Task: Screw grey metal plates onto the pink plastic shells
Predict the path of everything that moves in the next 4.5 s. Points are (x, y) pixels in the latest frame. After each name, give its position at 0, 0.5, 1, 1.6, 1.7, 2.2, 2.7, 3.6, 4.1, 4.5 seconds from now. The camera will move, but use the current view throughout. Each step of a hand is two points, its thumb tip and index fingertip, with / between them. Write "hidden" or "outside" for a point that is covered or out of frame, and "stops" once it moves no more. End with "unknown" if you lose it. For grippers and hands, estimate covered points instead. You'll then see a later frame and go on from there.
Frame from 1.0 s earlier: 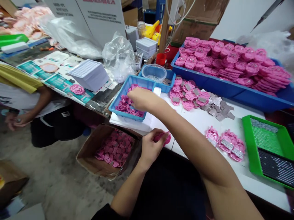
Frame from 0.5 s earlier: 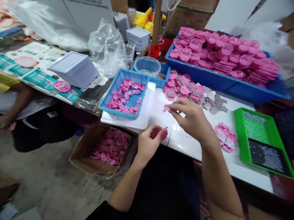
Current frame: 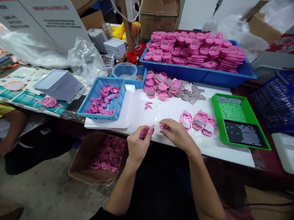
pink plastic shell: (147, 133) (152, 132) (163, 135) (165, 135) (164, 135) (162, 135) (162, 135) (171, 137) stops
small pink clip: (161, 126) (163, 125) (169, 127) (168, 128) (168, 127) (168, 125) (166, 130) (168, 136) stops
left hand: (152, 128)/(150, 127) (155, 127)/(152, 127) (163, 134)/(163, 130) (164, 135)/(165, 132) (163, 134)/(163, 131) (162, 133)/(161, 127) (162, 135)/(162, 128) (164, 138)/(167, 134) (163, 138)/(167, 137) (163, 136)/(162, 136)
right hand: (162, 128)/(158, 123) (164, 129)/(163, 125) (169, 131)/(173, 125) (169, 131)/(171, 126) (169, 130)/(170, 126) (169, 130)/(169, 125) (167, 136)/(168, 130) (170, 140)/(169, 133) (170, 140)/(167, 136) (172, 138)/(168, 134)

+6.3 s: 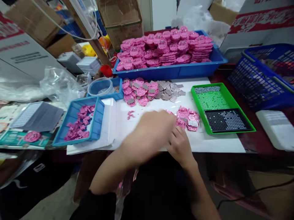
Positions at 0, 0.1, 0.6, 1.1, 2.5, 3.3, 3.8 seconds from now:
pink plastic shell: (172, 115) (180, 108) stops
pink plastic shell: (143, 101) (144, 103) (151, 112) (151, 132) (144, 147) (136, 141) (128, 137)
pink shell with grey plate: hidden (169, 118) (165, 118) (168, 112) stops
left hand: (169, 120)/(166, 117) (155, 105)/(152, 103) (154, 122)/(155, 118) (149, 143)/(158, 138) (146, 150)/(145, 139) (137, 137)/(139, 132) (127, 125)/(132, 127)
right hand: (166, 134)/(162, 132) (168, 134)/(163, 131) (170, 132)/(164, 127) (157, 119)/(152, 116) (150, 139)/(148, 139) (143, 136)/(140, 139) (127, 123)/(126, 125)

